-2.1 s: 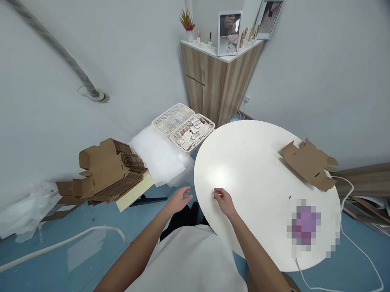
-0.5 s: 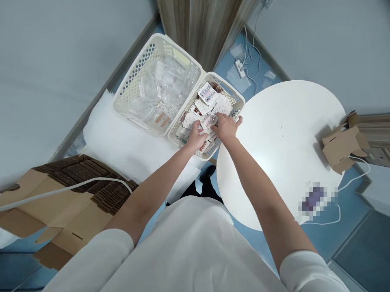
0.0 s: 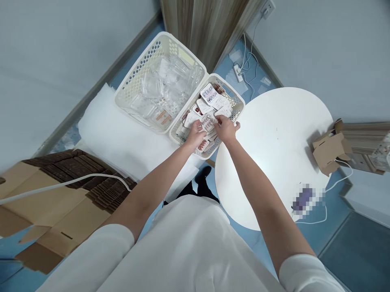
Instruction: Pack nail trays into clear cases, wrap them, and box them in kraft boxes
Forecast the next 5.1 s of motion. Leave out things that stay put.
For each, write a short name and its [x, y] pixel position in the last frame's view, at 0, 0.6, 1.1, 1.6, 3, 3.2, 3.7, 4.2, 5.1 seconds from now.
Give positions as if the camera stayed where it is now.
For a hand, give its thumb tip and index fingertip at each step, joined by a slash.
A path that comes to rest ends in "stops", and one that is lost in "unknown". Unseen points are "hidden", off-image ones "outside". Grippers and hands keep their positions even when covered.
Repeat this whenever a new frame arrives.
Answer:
white press-on nail tray: [208, 122] [228, 137] [283, 215] [284, 231] [288, 236] [289, 241] [289, 233] [288, 231] [277, 216]
left hand: [206, 134]/[200, 120] [218, 141]/[219, 136] [271, 214]/[265, 207] [276, 228]/[268, 221] [282, 227]/[274, 220] [285, 233]/[278, 225] [283, 231]/[275, 223] [280, 230]/[274, 214] [266, 217]/[266, 202]
right hand: [217, 124]/[215, 119] [237, 143]/[235, 138] [285, 220]/[280, 212] [284, 237]/[278, 227] [293, 239]/[285, 227] [295, 240]/[288, 230] [291, 238]/[282, 225] [292, 235]/[287, 225] [277, 223]/[276, 212]

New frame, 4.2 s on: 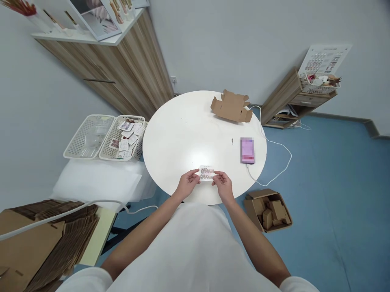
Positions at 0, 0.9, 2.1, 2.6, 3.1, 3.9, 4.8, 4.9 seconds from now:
white press-on nail tray: [207, 174] [192, 167] [153, 152] stops
left hand: [200, 177]/[199, 170] [187, 175]/[186, 164] [151, 160]/[150, 150] [153, 161]/[149, 150] [150, 169]/[145, 160] [89, 164]/[89, 161] [90, 147]/[89, 142] [90, 147]/[89, 143]
right hand: [215, 176]/[215, 173] [197, 174]/[199, 167] [159, 157]/[159, 153] [157, 159]/[161, 152] [150, 172]/[160, 157] [109, 154]/[109, 151] [89, 147]/[95, 138] [89, 146]/[96, 138]

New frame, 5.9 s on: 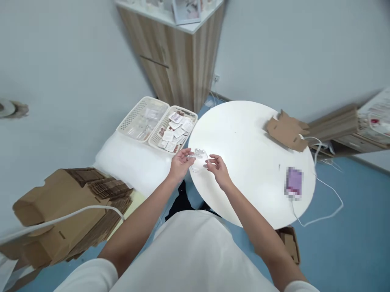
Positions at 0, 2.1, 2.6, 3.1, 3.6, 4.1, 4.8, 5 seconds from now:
clear hinged plastic case: [199, 157] [262, 191] [260, 192] [260, 193] [257, 188] [245, 187] stops
left hand: [195, 160]/[191, 150] [257, 202]/[255, 180] [255, 202]/[252, 179] [255, 205]/[252, 182] [249, 205]/[246, 184] [238, 201]/[237, 187] stops

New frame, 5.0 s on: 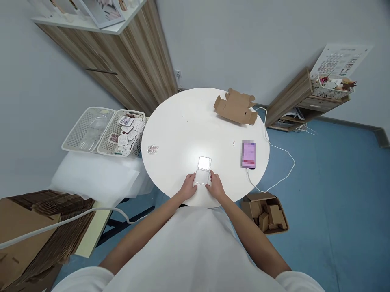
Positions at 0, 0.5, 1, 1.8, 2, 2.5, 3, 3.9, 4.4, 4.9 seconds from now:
white press-on nail tray: [153, 149] [153, 149] [153, 149] [153, 151] [153, 153] [168, 163] [199, 176] stops
left hand: [196, 187]/[196, 174] [187, 186]/[186, 176] [150, 164]/[146, 157] [148, 155]/[148, 149] [149, 154]/[151, 150] [163, 162]/[166, 160] [193, 175]/[196, 170] [198, 185]/[200, 172] [197, 183]/[198, 170] [197, 182]/[198, 175]
right hand: [207, 185]/[210, 171] [206, 184]/[212, 169] [169, 169]/[173, 161] [154, 157]/[162, 148] [154, 159]/[161, 149] [169, 170]/[176, 158] [201, 184]/[206, 169] [206, 185]/[208, 173] stops

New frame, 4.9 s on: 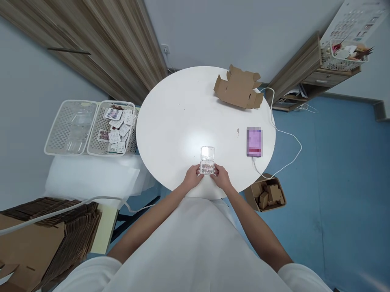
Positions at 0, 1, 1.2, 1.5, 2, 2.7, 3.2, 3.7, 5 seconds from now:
white press-on nail tray: [207, 169] [210, 172] [212, 172] [215, 169] [216, 169] [218, 170] [209, 168] [180, 161] [148, 138]
clear hinged plastic case: [207, 161] [211, 164] [214, 162] [214, 168] [215, 168] [217, 169] [208, 167] [181, 161] [148, 139]
left hand: [202, 176]/[203, 167] [203, 172]/[204, 168] [205, 171]/[206, 167] [207, 170]/[208, 166] [208, 171]/[208, 166] [213, 177]/[211, 183] [202, 175]/[203, 172] [175, 168]/[174, 162] [145, 149]/[142, 139]
right hand: [212, 176]/[212, 166] [221, 160]/[217, 159] [222, 160]/[221, 157] [225, 165]/[223, 162] [224, 172]/[222, 164] [224, 174]/[224, 166] [216, 171]/[217, 164] [186, 166]/[189, 156] [154, 145]/[157, 137]

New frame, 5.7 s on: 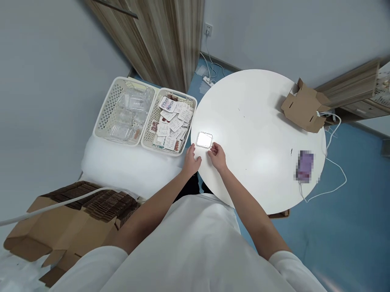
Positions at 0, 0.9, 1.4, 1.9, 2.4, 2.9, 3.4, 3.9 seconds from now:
left hand: [199, 158]/[194, 143] [173, 197]/[166, 188] [163, 203]/[156, 192] [157, 202]/[148, 191] [156, 198]/[144, 190] [151, 193]/[140, 192] [148, 198]/[141, 193] [134, 197]/[140, 193]
right hand: [210, 152]/[213, 143] [184, 184]/[179, 176] [171, 175]/[169, 166] [158, 186]/[153, 174] [162, 173]/[159, 164] [156, 171]/[159, 173] [159, 170]/[161, 168] [156, 173]/[154, 164]

